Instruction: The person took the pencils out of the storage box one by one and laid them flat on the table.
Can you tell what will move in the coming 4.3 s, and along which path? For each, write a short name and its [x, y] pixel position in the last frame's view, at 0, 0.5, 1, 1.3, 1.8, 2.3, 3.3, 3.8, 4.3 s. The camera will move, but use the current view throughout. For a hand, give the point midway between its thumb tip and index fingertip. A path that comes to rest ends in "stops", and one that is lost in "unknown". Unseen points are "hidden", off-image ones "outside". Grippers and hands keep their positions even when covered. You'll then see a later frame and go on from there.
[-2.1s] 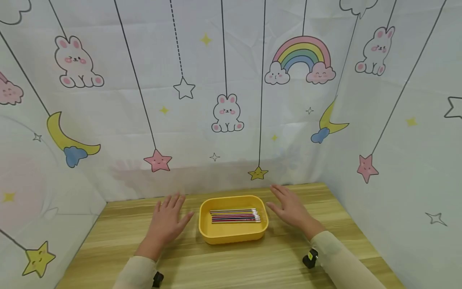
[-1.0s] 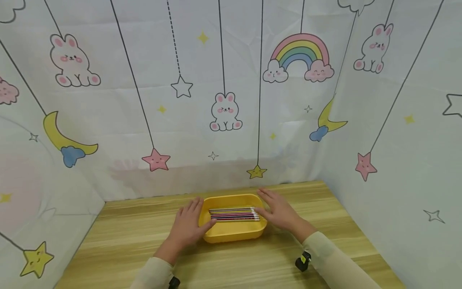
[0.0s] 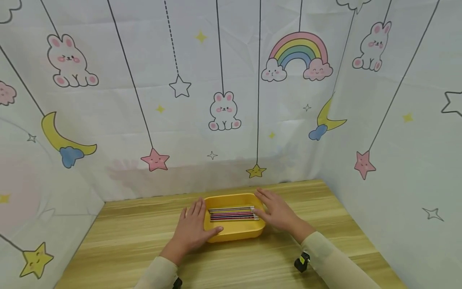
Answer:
yellow striped pencil: [235, 221] [235, 221] [235, 221] [234, 220] [233, 224] [234, 224] [234, 222] [235, 213] [243, 200]
right hand: [250, 200] [239, 206] [229, 217] [228, 221] [227, 222] [227, 223] [225, 221] [227, 214] [237, 200]

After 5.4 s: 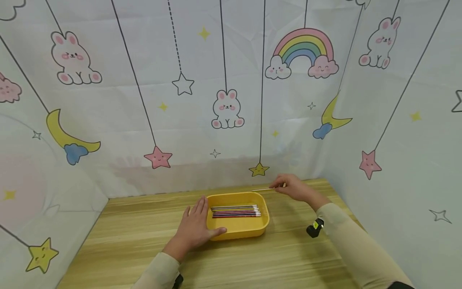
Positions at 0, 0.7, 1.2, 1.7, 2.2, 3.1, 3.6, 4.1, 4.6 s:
yellow striped pencil: [275, 189] [283, 190] [286, 193] [286, 195] stops
right hand: [267, 188] [276, 190] [279, 192] [279, 194] [277, 195] [277, 195] [276, 192] [257, 191] [238, 203]

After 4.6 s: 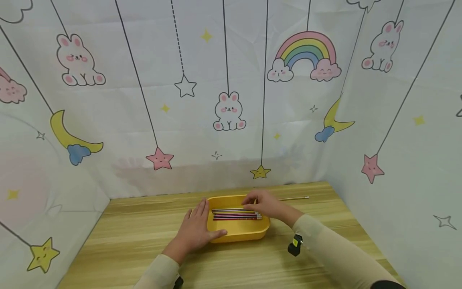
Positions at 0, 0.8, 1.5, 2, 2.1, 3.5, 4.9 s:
red striped pencil: [238, 219] [238, 219] [238, 219] [237, 221] [237, 221] [236, 223] [241, 207]
right hand: [239, 205] [229, 216] [230, 218] [229, 221] [228, 222] [228, 223] [235, 207]

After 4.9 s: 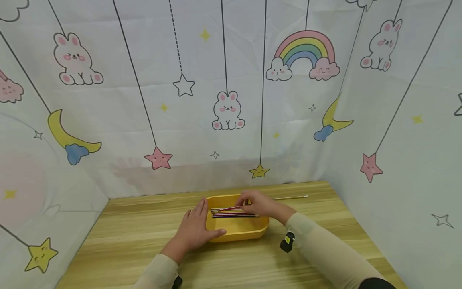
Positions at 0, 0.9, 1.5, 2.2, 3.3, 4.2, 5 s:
red striped pencil: [240, 206] [266, 195] [278, 192] [286, 192] [288, 197] [288, 201] [288, 202]
right hand: [234, 207] [258, 195] [270, 191] [278, 192] [280, 196] [279, 199] [278, 200]

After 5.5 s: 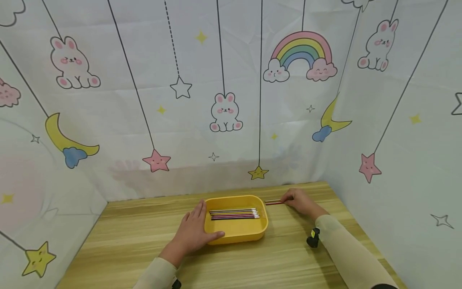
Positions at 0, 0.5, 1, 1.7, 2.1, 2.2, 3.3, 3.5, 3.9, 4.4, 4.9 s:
right hand: [277, 200] [277, 200] [276, 199] [253, 200] [244, 204] [241, 207] [229, 218] [229, 218] [227, 221] stops

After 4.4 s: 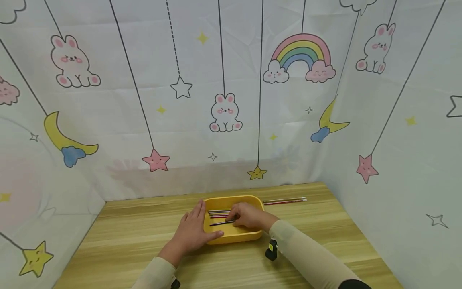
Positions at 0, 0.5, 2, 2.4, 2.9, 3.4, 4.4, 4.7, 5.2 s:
dark blue striped pencil: [234, 222] [233, 223] [233, 214] [236, 212] [243, 207] [255, 204] [277, 200] [282, 198] [287, 198]
right hand: [226, 222] [226, 222] [227, 215] [229, 212] [237, 207] [247, 204] [270, 199] [274, 197] [280, 198]

